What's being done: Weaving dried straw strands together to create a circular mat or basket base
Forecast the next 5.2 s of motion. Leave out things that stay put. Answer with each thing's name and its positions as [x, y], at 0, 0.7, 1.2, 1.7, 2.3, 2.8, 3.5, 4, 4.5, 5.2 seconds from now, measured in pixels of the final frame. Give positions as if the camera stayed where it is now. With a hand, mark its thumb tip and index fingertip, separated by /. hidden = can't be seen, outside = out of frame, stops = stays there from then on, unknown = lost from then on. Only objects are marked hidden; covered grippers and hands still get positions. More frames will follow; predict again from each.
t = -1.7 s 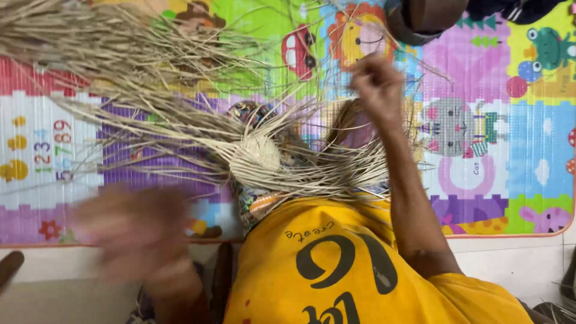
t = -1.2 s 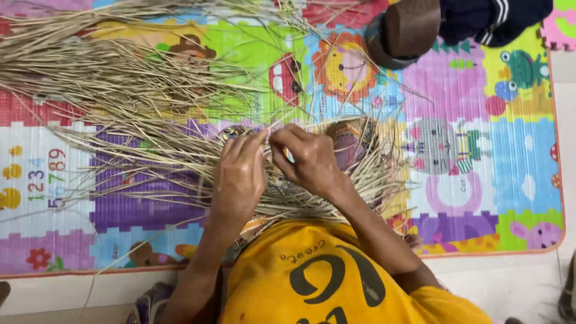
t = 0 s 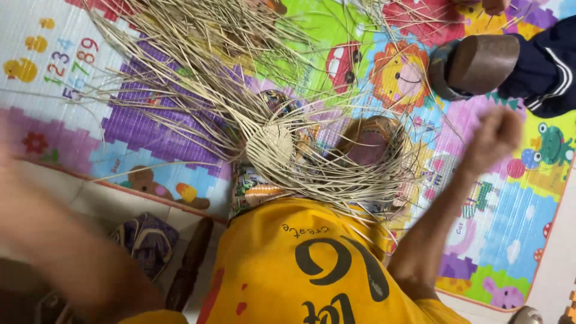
single long straw strand: [261, 144] [260, 114] [202, 107] [192, 105] [277, 104] [250, 110] [226, 109] [306, 139] [279, 150] [231, 141]
left hand: [65, 93]/[80, 106] [154, 159]/[179, 143] unknown
right hand: [484, 116]/[482, 118] [327, 107]/[316, 98] [452, 125]/[450, 119] [427, 120]/[422, 121] [289, 105]/[282, 119] [304, 131]/[299, 140] [410, 103]/[405, 108] [335, 135]/[340, 134] [285, 151]/[285, 150] [259, 124]/[260, 127]

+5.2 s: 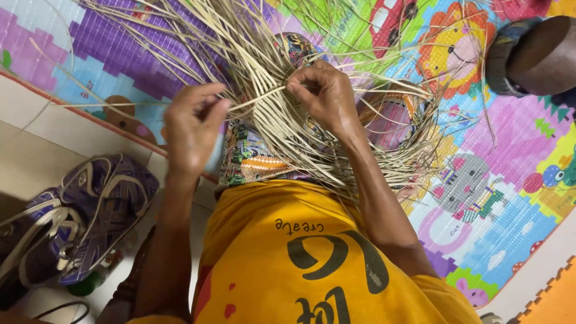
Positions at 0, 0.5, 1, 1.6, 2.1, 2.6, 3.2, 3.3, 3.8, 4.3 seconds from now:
single long straw strand: [256, 98] [267, 89] [270, 87] [261, 95] [266, 108] hidden hidden hidden hidden hidden
left hand: [222, 105]/[218, 95] [254, 97]/[251, 95] [258, 101]/[260, 97] [264, 109]/[265, 106] [261, 110]/[265, 107] [263, 109]/[265, 109] [269, 115]/[274, 115] [270, 116]/[275, 115] [272, 114]/[270, 113] [270, 109]/[270, 116]
right hand: [292, 86]/[293, 91] [288, 85]/[292, 89] [288, 78]/[295, 77] [262, 101]/[259, 91] [267, 119]/[272, 117] [280, 121]/[282, 118] [277, 105]/[279, 114] [277, 97]/[281, 107] [276, 112]/[281, 111] [296, 112]/[297, 114]

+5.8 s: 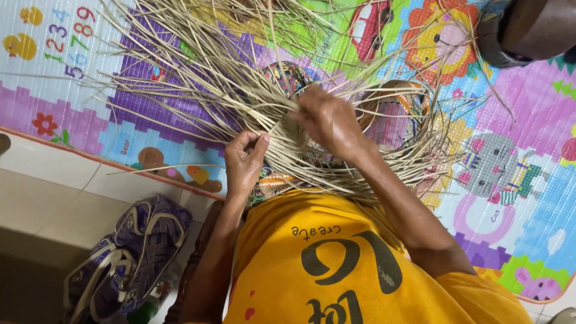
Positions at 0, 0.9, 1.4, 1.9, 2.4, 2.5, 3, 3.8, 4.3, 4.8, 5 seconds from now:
right hand: [297, 116]/[303, 118] [272, 131]/[271, 129] [274, 141]/[269, 131] [277, 140]/[277, 131] [279, 125]/[282, 121] [279, 124]/[284, 119] [279, 140]/[283, 136] [291, 143]/[294, 139] [282, 145]/[285, 143] [279, 145]/[278, 150] [281, 144]/[282, 142]

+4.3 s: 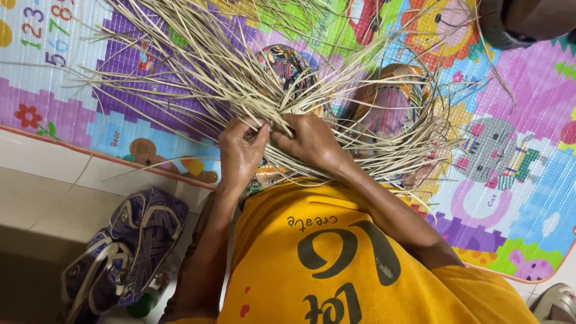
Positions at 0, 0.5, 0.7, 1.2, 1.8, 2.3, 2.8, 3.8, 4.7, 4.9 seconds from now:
left hand: [266, 125]/[266, 126] [262, 124]/[264, 127] [264, 126]/[269, 130] [273, 126]/[275, 130] [267, 131]/[272, 140] [269, 127]/[272, 130] [262, 123]/[266, 135] [267, 121]/[268, 122] [266, 113]/[260, 111] [263, 115]/[262, 113]
right hand: [277, 136]/[280, 133] [274, 136]/[274, 141] [276, 134]/[277, 132] [268, 122]/[266, 112] [264, 120]/[263, 115] [269, 123]/[264, 116] [279, 128]/[272, 115] [278, 139]/[289, 134] [290, 118]/[293, 110] [290, 103]/[293, 103]

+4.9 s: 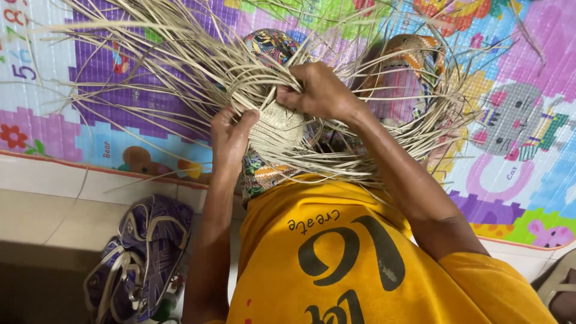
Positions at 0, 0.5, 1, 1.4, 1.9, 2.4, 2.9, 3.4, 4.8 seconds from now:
round woven straw base with long loose strands: [275, 126] [276, 128] [276, 123] [271, 121] [280, 110] [270, 107] [280, 100] [290, 97] [269, 98]
left hand: [255, 115]/[254, 113] [254, 114]/[253, 116] [253, 113]/[255, 120] [243, 114]/[247, 104] [261, 99]/[263, 103] [251, 96]/[251, 99] [264, 87]/[262, 91] [268, 95]/[264, 94] [234, 89]/[231, 99]
right hand: [282, 100]/[286, 100] [287, 120]/[286, 114] [267, 115]/[275, 107] [276, 135]/[271, 128] [282, 142]/[284, 132] [500, 104]/outside [274, 107]/[280, 96] [277, 128]/[287, 128] [258, 122]/[278, 134]

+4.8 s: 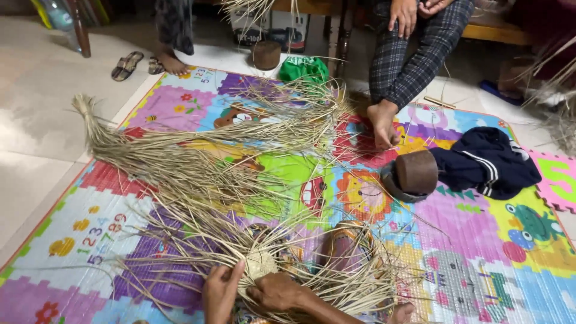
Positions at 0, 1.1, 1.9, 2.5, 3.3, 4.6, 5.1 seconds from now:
round woven straw base with long loose strands: [256, 270] [239, 269] [236, 286] [239, 281] [234, 271] outside outside
single thin straw strand: hidden hidden hidden hidden [296, 195] [275, 262] [241, 298]
left hand: [232, 266]/[230, 278] [224, 273]/[222, 298] [222, 301]/[228, 309] [220, 298]/[224, 306] [214, 286]/[218, 302] [260, 284]/[268, 294] unknown
right hand: [248, 287]/[265, 298] [293, 228]/[291, 224] [300, 245]/[297, 234] [287, 218]/[285, 207] [298, 189]/[298, 193] [287, 248]/[285, 249] [389, 220]/[393, 219]

